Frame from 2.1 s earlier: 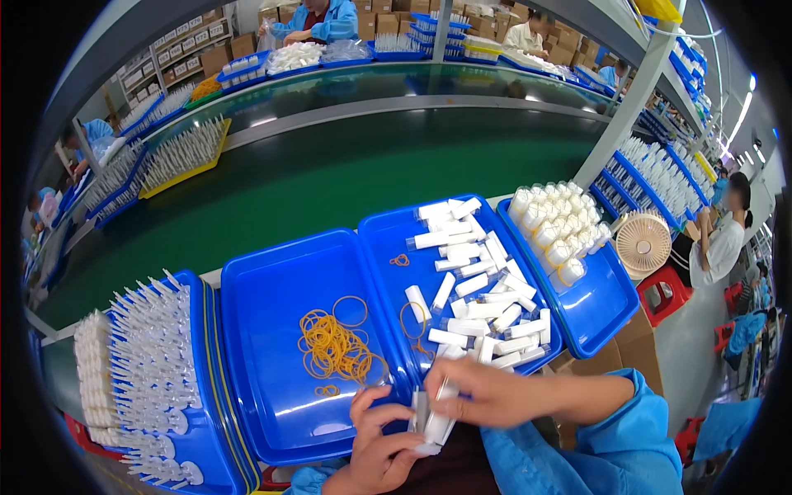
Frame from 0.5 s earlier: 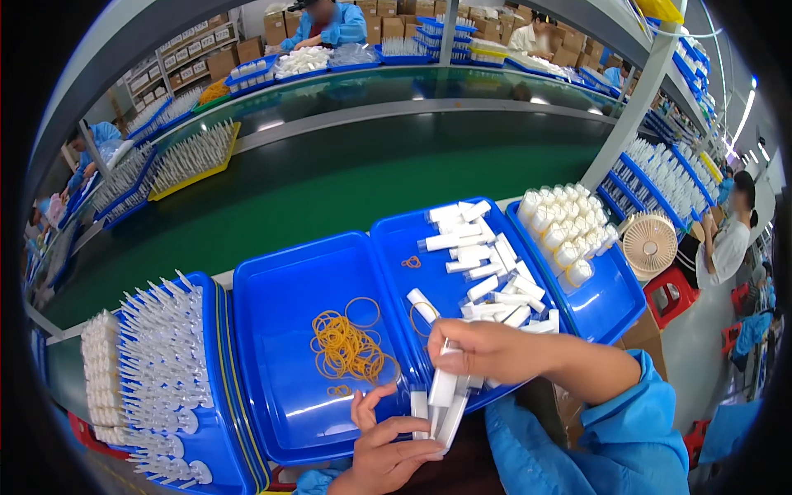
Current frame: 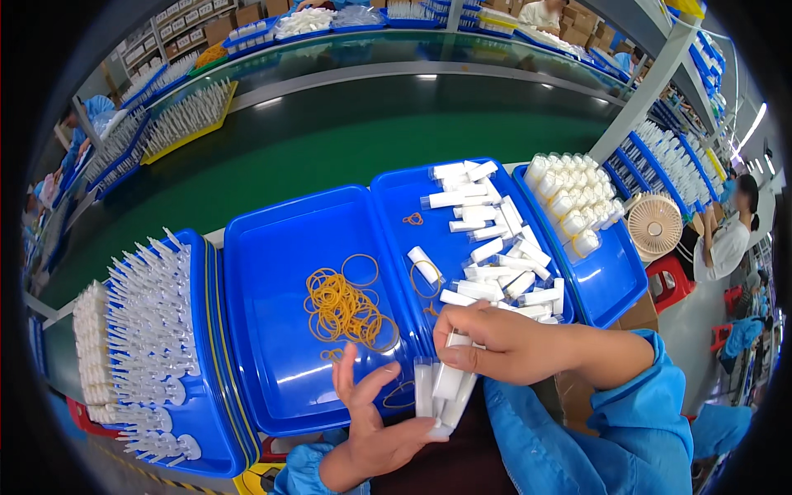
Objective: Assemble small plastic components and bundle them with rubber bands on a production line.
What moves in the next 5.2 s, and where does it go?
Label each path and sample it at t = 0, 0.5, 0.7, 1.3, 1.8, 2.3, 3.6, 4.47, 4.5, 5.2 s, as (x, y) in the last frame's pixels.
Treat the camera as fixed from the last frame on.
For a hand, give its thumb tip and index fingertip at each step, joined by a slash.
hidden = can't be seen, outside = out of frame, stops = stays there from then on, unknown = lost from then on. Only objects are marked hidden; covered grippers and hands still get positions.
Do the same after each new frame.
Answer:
white pronged holder with cartridges: (439, 403) (429, 395) (418, 421) (369, 397) (350, 401) (389, 436) (433, 403) (604, 234) stops
white cartridge in clear shell: (452, 369) (441, 383) (436, 423) (378, 403) hidden hidden hidden hidden hidden hidden
yellow rubber band: (360, 270) (360, 270) (360, 270) (367, 269) (381, 371) (399, 396) hidden hidden hidden hidden
left hand: (444, 432)/(434, 423) (440, 424)/(383, 387) (413, 482)/(392, 353) (409, 412)/(399, 397) (391, 436)/(389, 419) (425, 470)/(420, 451) (425, 411)/(405, 355) (175, 398)/(162, 380) (175, 398)/(162, 379) (321, 406)/(293, 390)
right hand: (446, 361)/(443, 349) (434, 384)/(430, 376) (438, 427)/(428, 419) (360, 260)/(355, 251) (408, 366)/(394, 361) (431, 393)/(414, 377) (430, 421)/(418, 392) (595, 234)/(603, 227) (598, 233)/(606, 225) (483, 226)/(474, 213)

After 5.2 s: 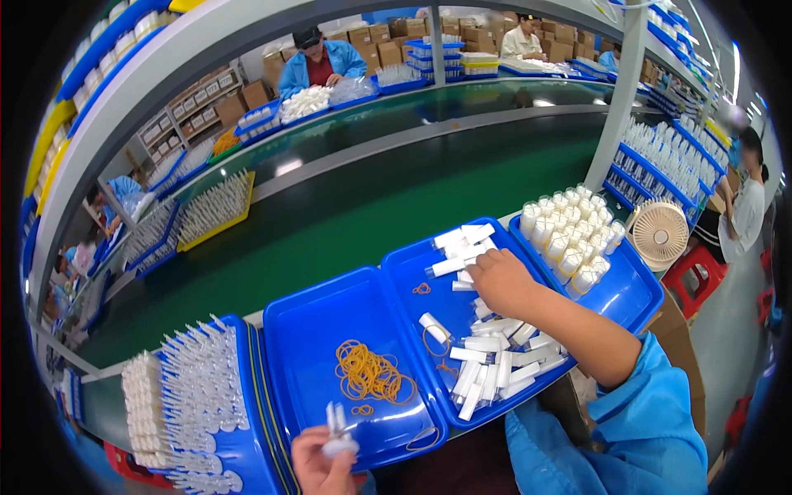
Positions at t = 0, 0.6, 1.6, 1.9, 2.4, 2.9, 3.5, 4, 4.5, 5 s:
white pronged holder: (338, 436) (438, 426) (433, 448) (421, 432) (419, 429) (434, 425) (445, 430) (433, 445) (410, 427) (417, 426)
white cartridge in clear shell: (476, 269) (461, 364) (461, 423) (434, 419) (433, 415) (451, 415) (460, 425) hidden hidden hidden
white cartridge in clear shell: hidden hidden hidden hidden (440, 323) (446, 373) (458, 396) (440, 430) (415, 412) (425, 411)
left hand: (348, 448)/(325, 436) (436, 441)/(437, 435) (432, 455)/(424, 449) (419, 445)/(410, 437) (422, 449)/(422, 444) (439, 445)/(439, 438) (443, 454)/(448, 451) (429, 451)/(421, 444) (411, 444)/(400, 439) (425, 445)/(418, 434)
right hand: (486, 283)/(476, 273) (467, 347)/(448, 335) (461, 417)/(460, 409) (424, 379)/(417, 369) (415, 331)/(417, 286) (440, 345)/(423, 344) (452, 393)/(459, 380) (430, 426)/(430, 423) (439, 334)/(439, 313) (428, 348)/(419, 315)

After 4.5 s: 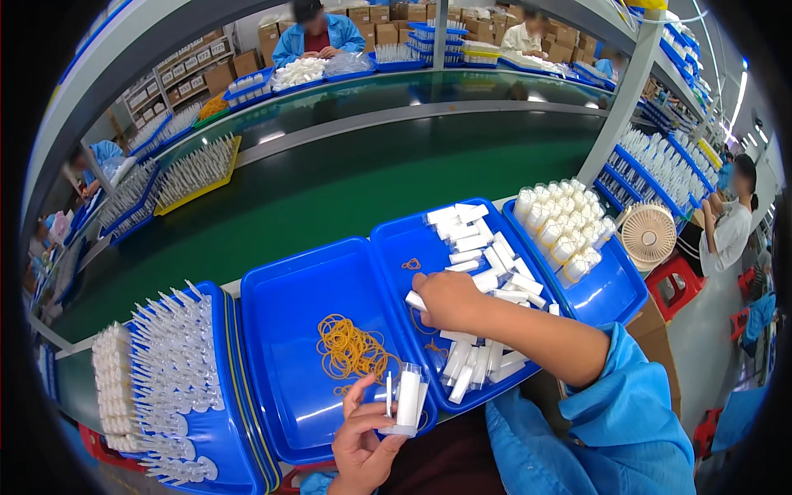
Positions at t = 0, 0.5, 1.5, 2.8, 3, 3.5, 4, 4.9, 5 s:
white pronged holder: (401, 412) (409, 411) (431, 416) (405, 410) (405, 415) (432, 423) (433, 434) (433, 453) (436, 454)
white cartridge in clear shell: (418, 302) (420, 299) (436, 344) (415, 396) (415, 400) hidden hidden hidden hidden
white cartridge in clear shell: (464, 267) (464, 267) (464, 267) (459, 270) (448, 281) (433, 371) (445, 386) (447, 428) (444, 442)
left hand: (403, 430)/(391, 425) (417, 431)/(410, 420) (431, 440)/(435, 432) (416, 430)/(399, 420) (418, 438)/(408, 428) (436, 444)/(431, 437) (436, 454)/(436, 446) (443, 475)/(441, 469) (442, 470)/(430, 461)
right hand: (426, 314)/(427, 292) (418, 328)/(410, 292) (441, 333)/(422, 316) (463, 275)/(453, 262) (453, 290)/(438, 278) (447, 380)/(425, 373) (462, 398)/(435, 390) (463, 446)/(437, 434) (457, 458)/(431, 448)

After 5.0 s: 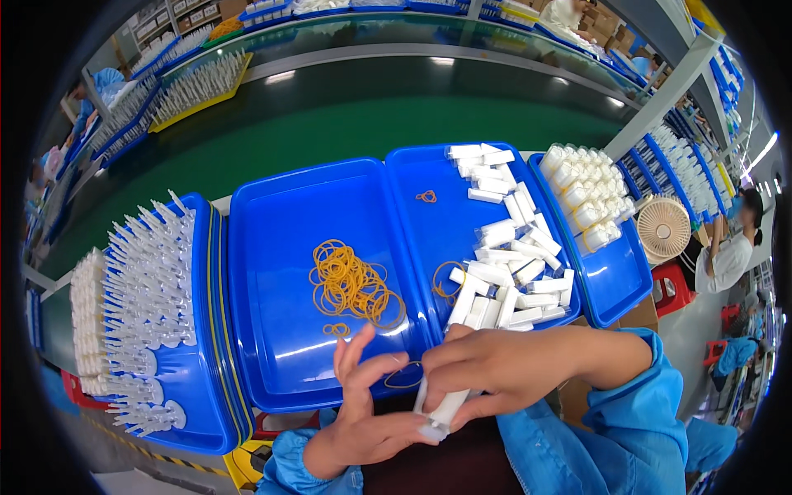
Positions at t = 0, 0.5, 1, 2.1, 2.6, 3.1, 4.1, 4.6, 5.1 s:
white pronged holder: (437, 416) (382, 436) (331, 403) (303, 385) (293, 472) (367, 381) (657, 228) (643, 225) (628, 223)
yellow rubber band: hidden hidden (332, 253) (327, 243) (391, 390) (425, 422) (638, 234) hidden hidden
left hand: (439, 434)/(429, 424) (396, 488)/(395, 340) (389, 409)/(371, 382) (356, 379)/(334, 367) outside (409, 397)/(334, 295) (174, 382)/(175, 362) (171, 353)/(161, 340) (289, 414)/(266, 409)
right hand: (460, 423)/(434, 409) (439, 460)/(414, 450) (339, 243)/(339, 229) (324, 233)/(326, 225) (401, 350)/(388, 336) (527, 444)/(488, 456) (638, 238)/(653, 233) (588, 247)/(599, 229) (494, 254)/(493, 210)

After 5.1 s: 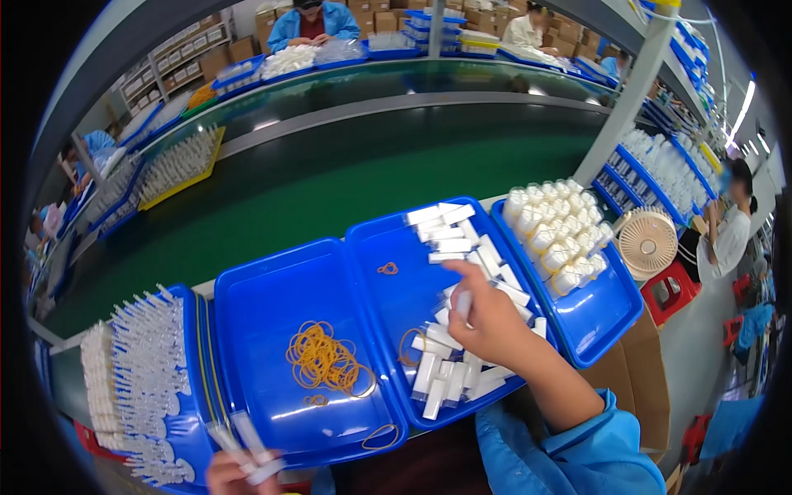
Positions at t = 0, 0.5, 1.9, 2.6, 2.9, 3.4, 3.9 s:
white pronged holder: (251, 455) (418, 426) (413, 424) (426, 423) (427, 423) (435, 433) (413, 425)
white cartridge in clear shell: (463, 304) (447, 363) (426, 410) (445, 417) (444, 417) (448, 437) hidden
white cartridge in clear shell: hidden hidden (470, 327) (448, 366) (455, 372) (459, 408) (422, 409)
left hand: (275, 466)/(255, 462) (414, 445)/(416, 440) (412, 442)/(399, 432) (422, 446)/(422, 444) (423, 446)/(425, 442) (420, 454)/(433, 454) (418, 443)/(407, 434)
right hand: (459, 317)/(453, 275) (437, 362)/(434, 321) (463, 336)/(463, 311) (436, 331)/(441, 345) (447, 334)/(445, 355) (454, 382)/(456, 390) (484, 315)/(481, 289)

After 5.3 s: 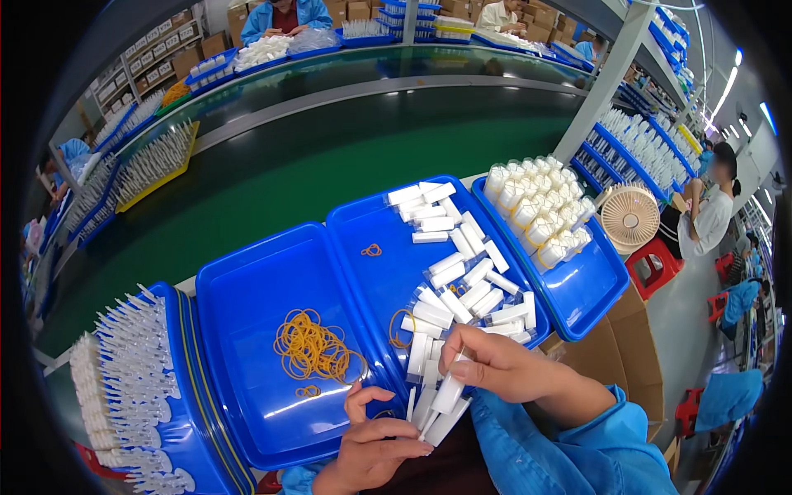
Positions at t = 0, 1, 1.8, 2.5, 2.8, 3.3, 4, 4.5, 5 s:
white pronged holder: (429, 423) (393, 414) (420, 418) (422, 430) (423, 434) (405, 439) (367, 455) (319, 444) (290, 430)
white cartridge in clear shell: (452, 386) (404, 400) (436, 411) (441, 424) (440, 430) hidden hidden hidden hidden
white cartridge in clear shell: (429, 236) (430, 252) (424, 364) (422, 398) (420, 403) (402, 428) hidden hidden hidden
yellow rubber band: hidden hidden hidden hidden hidden hidden hidden (291, 333) (275, 344)
left hand: (418, 447)/(423, 449) (404, 436)/(384, 426) (427, 449)/(425, 437) (427, 460)/(428, 447) (428, 464)/(429, 451) (419, 453)/(308, 406) (345, 442)/(366, 394) (346, 453)/(334, 433) (328, 428)/(303, 418)
right hand: (449, 370)/(448, 366) (441, 264)/(426, 246) (410, 362)/(411, 351) (415, 382)/(422, 372) (408, 386)/(418, 378) (391, 424)/(401, 411) (369, 471)/(309, 436) (294, 333)/(294, 314) (284, 336)/(290, 332)

